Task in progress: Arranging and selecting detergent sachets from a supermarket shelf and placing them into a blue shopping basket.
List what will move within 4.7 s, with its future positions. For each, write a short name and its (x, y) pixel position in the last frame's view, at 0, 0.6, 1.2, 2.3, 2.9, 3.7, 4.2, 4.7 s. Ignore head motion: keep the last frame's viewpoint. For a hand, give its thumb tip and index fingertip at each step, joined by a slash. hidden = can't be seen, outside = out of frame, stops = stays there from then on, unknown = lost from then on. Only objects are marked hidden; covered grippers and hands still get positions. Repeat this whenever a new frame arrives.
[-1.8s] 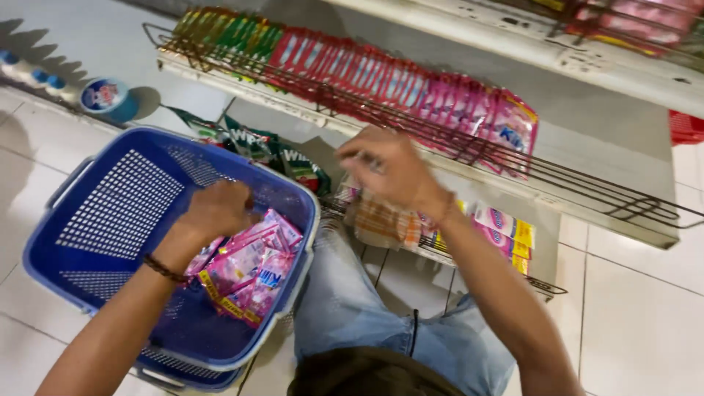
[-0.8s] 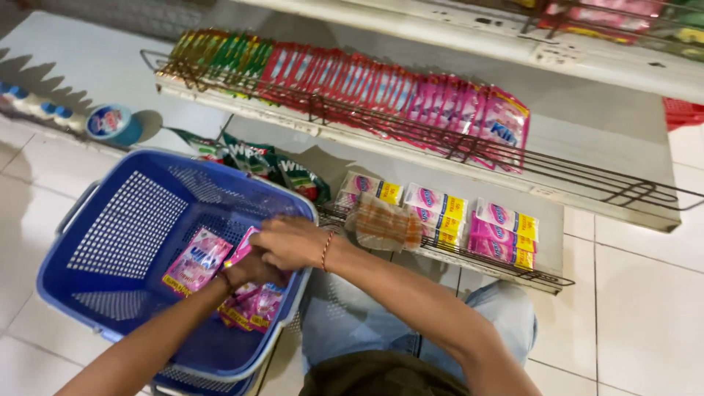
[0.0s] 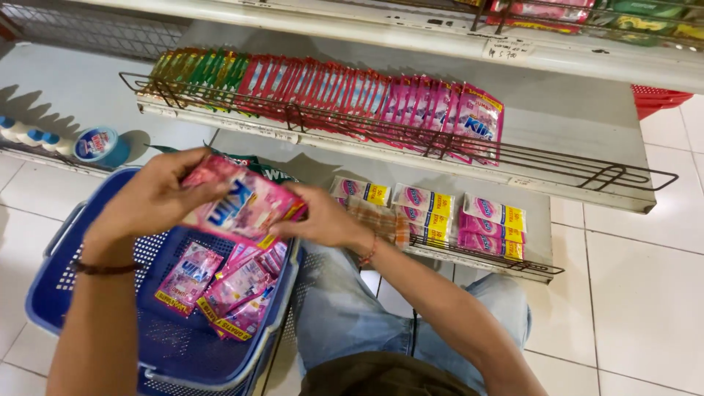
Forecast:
pink Klin detergent sachet: (240, 205) (373, 205) (517, 110) (482, 118) (478, 119) (482, 118) (495, 118) (495, 118)
left hand: (229, 198)/(228, 191) (367, 205)/(368, 192) (489, 112)/(488, 104) (468, 113)/(464, 106) (455, 114)/(450, 107) (402, 122)/(385, 123) (268, 217)/(258, 214) (263, 287)/(262, 277)
right hand: (271, 237)/(267, 197) (388, 182)/(387, 158) (535, 128)/(553, 103) (487, 134)/(493, 100) (480, 139)/(475, 105) (467, 119)/(466, 90) (288, 195)/(282, 187) (277, 260)/(271, 254)

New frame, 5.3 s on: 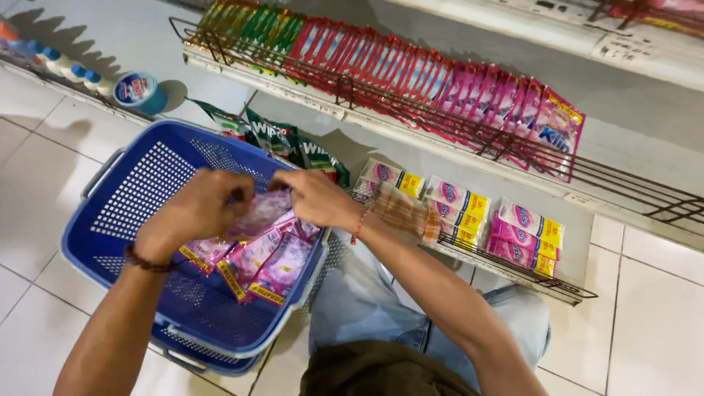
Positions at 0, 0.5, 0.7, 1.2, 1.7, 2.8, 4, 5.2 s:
pink Klin detergent sachet: (262, 212) (367, 170) (429, 162) (552, 153) (605, 104) (573, 133) (572, 129) (565, 129)
left hand: (239, 215)/(250, 208) (331, 181)/(345, 171) (395, 179)/(397, 170) (511, 165)/(525, 127) (557, 106)/(591, 72) (531, 121)/(529, 105) (528, 121)/(521, 100) (283, 233)/(271, 219)
right hand: (293, 195)/(274, 187) (385, 173)/(380, 143) (435, 175)/(446, 141) (556, 165)/(575, 141) (605, 120)/(639, 80) (561, 151)/(572, 114) (559, 150)/(563, 107) (295, 210)/(290, 203)

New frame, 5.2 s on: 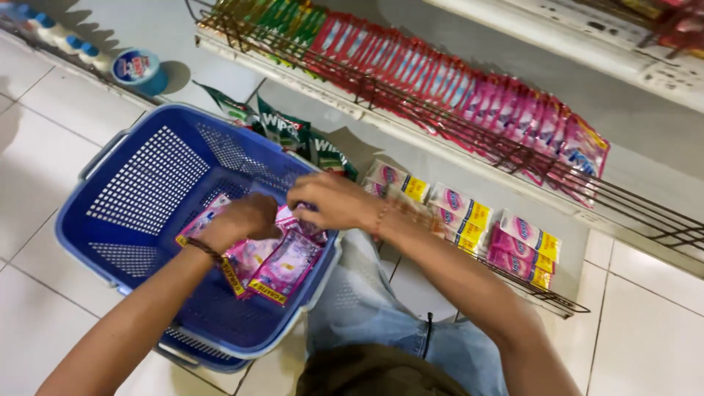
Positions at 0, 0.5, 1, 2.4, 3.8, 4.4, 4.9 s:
pink Klin detergent sachet: (286, 265) (287, 254) (290, 179) (634, 150) (578, 151) (563, 147) (573, 149)
left hand: (281, 233)/(269, 217) (277, 245)/(275, 241) (273, 173)/(253, 181) (607, 157)/(614, 139) (553, 133)/(552, 121) (549, 132)/(542, 121) (556, 141)/(543, 123)
right hand: (299, 213)/(295, 206) (305, 234)/(290, 219) (314, 179)/(313, 167) (640, 171)/(679, 149) (575, 167)/(590, 137) (572, 155)/(574, 135) (569, 155)/(586, 134)

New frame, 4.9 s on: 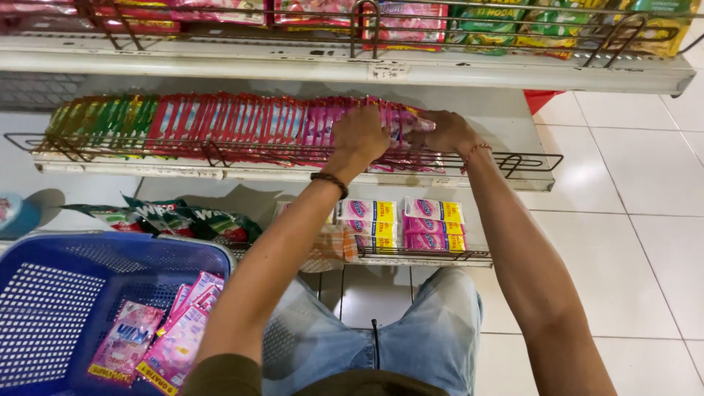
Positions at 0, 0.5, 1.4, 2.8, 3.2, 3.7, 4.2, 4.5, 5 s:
pink Klin detergent sachet: (178, 346) (178, 346) (184, 348) (308, 200) (395, 158) (450, 108) (441, 117) (437, 124) (431, 127)
left hand: (386, 135)/(372, 123) (274, 183)/(259, 183) (198, 335)/(189, 315) (278, 225)/(288, 214) (366, 175)/(370, 151) (418, 109)/(431, 99) (418, 125)/(427, 116) (416, 126)/(421, 117) (412, 126)/(410, 115)
right hand: (410, 140)/(419, 117) (361, 137)/(362, 105) (209, 308)/(204, 300) (325, 214)/(320, 181) (404, 174)/(416, 139) (461, 112)/(463, 82) (456, 124)/(456, 101) (444, 140)/(448, 114) (429, 133)/(426, 111)

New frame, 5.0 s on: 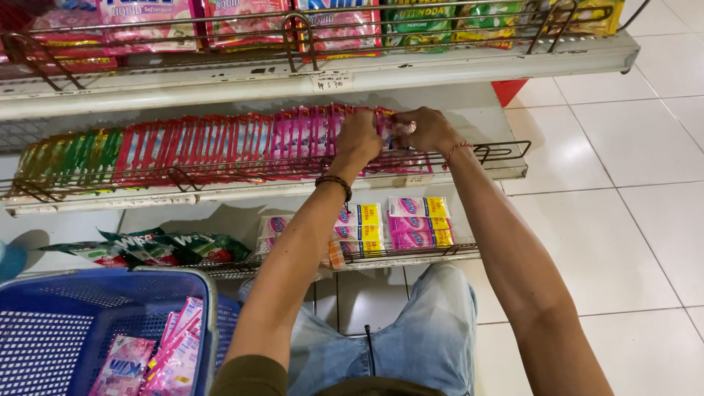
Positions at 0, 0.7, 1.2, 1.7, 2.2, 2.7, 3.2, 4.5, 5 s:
pink Klin detergent sachet: hidden hidden hidden hidden hidden (183, 336) (140, 342) (268, 186) (425, 121)
left hand: (377, 138)/(374, 127) (376, 136)/(372, 127) (334, 156)/(329, 148) (167, 258)/(161, 239) (182, 349)/(177, 337) (183, 334)/(180, 332) (132, 343)/(134, 337) (260, 209)/(257, 188) (403, 130)/(411, 107)
right hand: (396, 143)/(391, 120) (395, 142)/(390, 130) (389, 122)/(383, 94) (218, 214)/(203, 207) (180, 344)/(174, 342) (208, 328)/(204, 322) (178, 328)/(175, 318) (311, 197)/(314, 166) (441, 127)/(443, 96)

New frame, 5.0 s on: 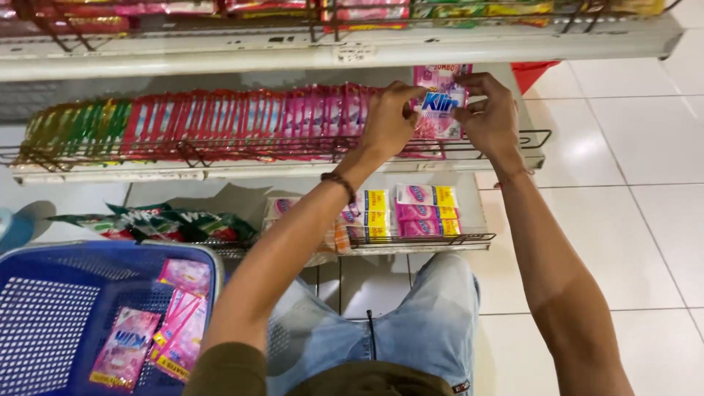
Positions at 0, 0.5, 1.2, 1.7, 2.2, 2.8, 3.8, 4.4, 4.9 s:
pink Klin detergent sachet: (440, 103) (435, 108) (434, 112) (427, 117) (419, 117) (425, 119) (414, 126) stops
pink Klin detergent sachet: (185, 275) (185, 275) (185, 275) (185, 275) (185, 275) (185, 275) (197, 271) (202, 268) (142, 300)
left hand: (416, 115)/(425, 90) (414, 118)/(422, 104) (419, 125)/(421, 111) (397, 114)/(398, 105) (395, 115)/(396, 104) (354, 126)/(343, 117) (159, 265)/(146, 235) (162, 295)/(162, 280) (88, 247)/(105, 299)
right hand: (453, 113)/(458, 81) (453, 120)/(453, 96) (445, 127)/(444, 98) (424, 136)/(423, 101) (421, 141)/(423, 107) (423, 137)/(415, 102) (182, 265)/(174, 260) (191, 282)/(180, 267) (165, 289)/(165, 282)

